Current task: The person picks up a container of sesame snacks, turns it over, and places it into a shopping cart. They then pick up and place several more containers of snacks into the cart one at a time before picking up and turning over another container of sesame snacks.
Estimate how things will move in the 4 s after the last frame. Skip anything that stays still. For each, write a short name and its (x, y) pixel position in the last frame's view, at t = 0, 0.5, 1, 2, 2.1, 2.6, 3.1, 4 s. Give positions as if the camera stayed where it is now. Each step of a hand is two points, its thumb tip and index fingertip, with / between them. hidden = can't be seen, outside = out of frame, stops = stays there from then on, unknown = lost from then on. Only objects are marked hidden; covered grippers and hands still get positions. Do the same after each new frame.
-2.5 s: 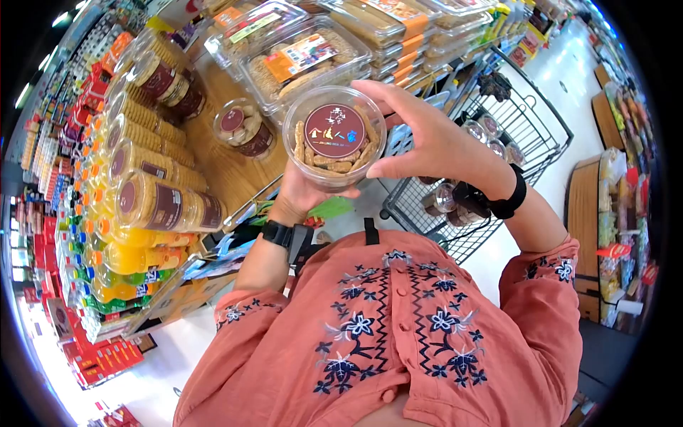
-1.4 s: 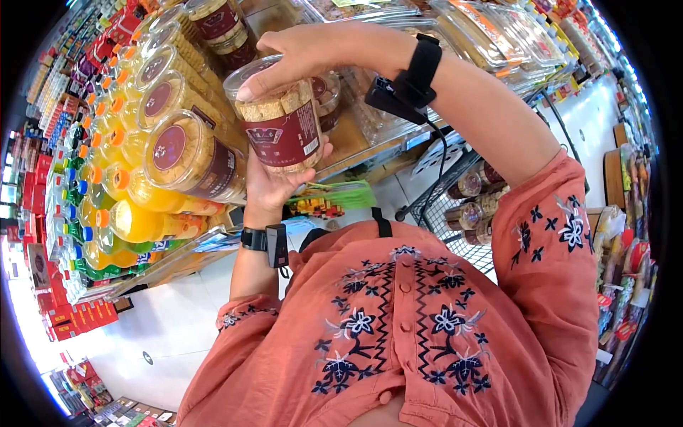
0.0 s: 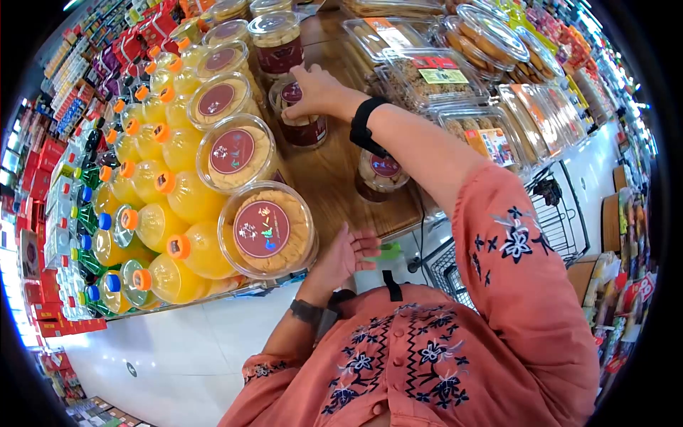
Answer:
clear jar of sesame crisps with maroon label: (300, 111) (296, 116) hidden hidden hidden hidden hidden (404, 152)
clear jar of sesame crisps with maroon label: hidden hidden hidden (524, 287) (524, 289) (517, 285) (541, 287) (567, 248)
left hand: (342, 223)/(372, 235) (342, 230)/(368, 239) (365, 235)/(379, 245) (512, 261)/(508, 265) (515, 264)/(511, 269) (510, 256)/(507, 264) (514, 256)/(505, 265) (559, 233)/(560, 240)
right hand: (286, 116)/(293, 70) (287, 124)/(296, 85) (312, 154)/(312, 125) (516, 295)/(516, 296) (520, 297)/(525, 298) (512, 283)/(529, 277) (544, 292)/(553, 281) (588, 251)/(584, 229)

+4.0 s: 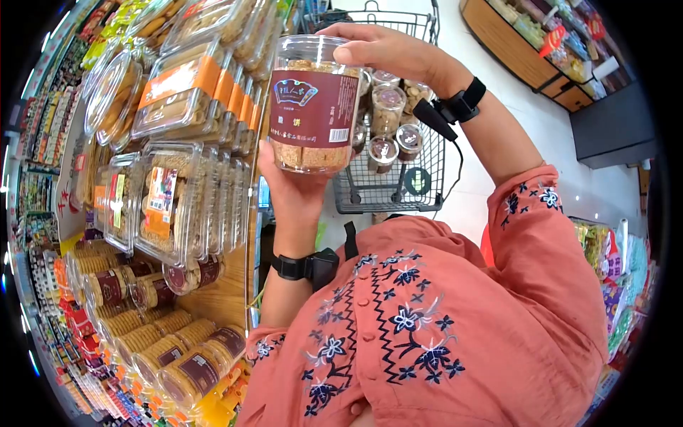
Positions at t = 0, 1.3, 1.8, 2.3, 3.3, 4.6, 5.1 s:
clear jar of sesame crisps with maroon label: (313, 106) (283, 122) (267, 130) (270, 139) (281, 114) (266, 138) (277, 151)
left hand: (258, 141)/(300, 112) (248, 178)/(262, 145) (224, 181)/(255, 138) (233, 182)/(272, 139) (305, 160)/(235, 146) (244, 161)/(257, 132) (251, 162)/(264, 137)
right hand: (335, 61)/(319, 40) (296, 61)/(274, 61) (301, 67)/(273, 52) (297, 79)/(251, 78) (294, 56)/(292, 41) (293, 194)/(252, 79) (308, 199)/(278, 97)

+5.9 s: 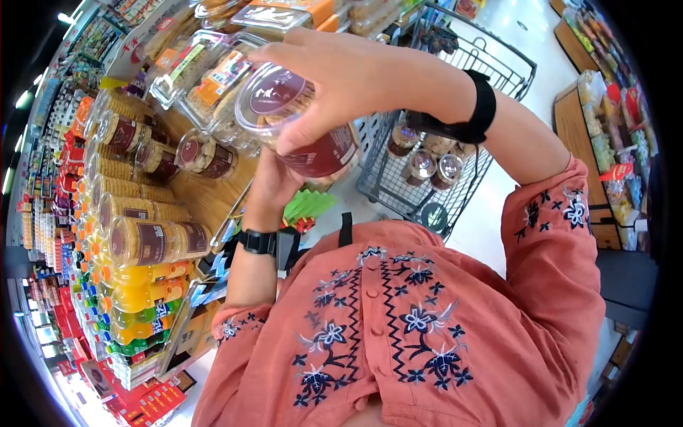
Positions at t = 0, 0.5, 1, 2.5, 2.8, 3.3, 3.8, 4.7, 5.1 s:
clear jar of sesame crisps with maroon label: (298, 123) (206, 159) (170, 170) (125, 147) stops
left hand: (275, 127)/(305, 115) (165, 188)/(199, 161) (145, 213)/(163, 191) (161, 187)/(172, 178) (162, 177)/(169, 172) (146, 170)/(152, 170) (144, 168)/(147, 168) (162, 177)/(160, 169) (196, 167)/(169, 166)
right hand: (290, 146)/(264, 60) (132, 177)/(161, 111) (114, 182)/(124, 139) (111, 159)/(102, 139) (112, 159)/(102, 142) (111, 160)/(101, 143) (113, 160)/(101, 143) (65, 109)/(71, 101) (250, 72)/(243, 75)

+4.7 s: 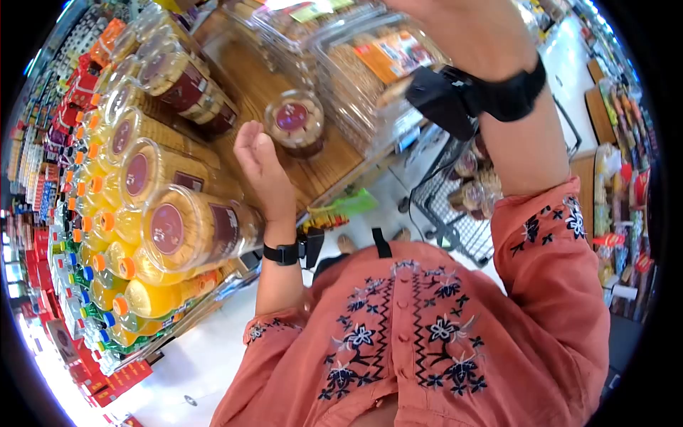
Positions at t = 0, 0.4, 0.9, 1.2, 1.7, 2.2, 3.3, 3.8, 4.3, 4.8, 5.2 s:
clear jar of round sesame balls with maroon label: (296, 123) (296, 123) (301, 125) (295, 130) (295, 135) (304, 150) (295, 136) (320, 120) (328, 107) (325, 110) (318, 114)
left hand: (263, 142)/(254, 129) (305, 142)/(257, 127) (326, 128)/(270, 100) (311, 129)/(257, 108) (289, 129)/(236, 113) (261, 111)/(233, 106) (227, 127)/(262, 102) (257, 126)/(278, 105) (301, 146)/(267, 109) (291, 148)/(263, 109) (285, 152)/(266, 118)
right hand: outside (500, 99)/(476, 89) (468, 139)/(449, 137) (407, 164)/(393, 164) (356, 138)/(334, 149) (366, 132)/(316, 145) (362, 139)/(311, 151) (353, 153)/(321, 130) (343, 154)/(332, 119) (332, 161)/(328, 122) (323, 163)/(320, 128)

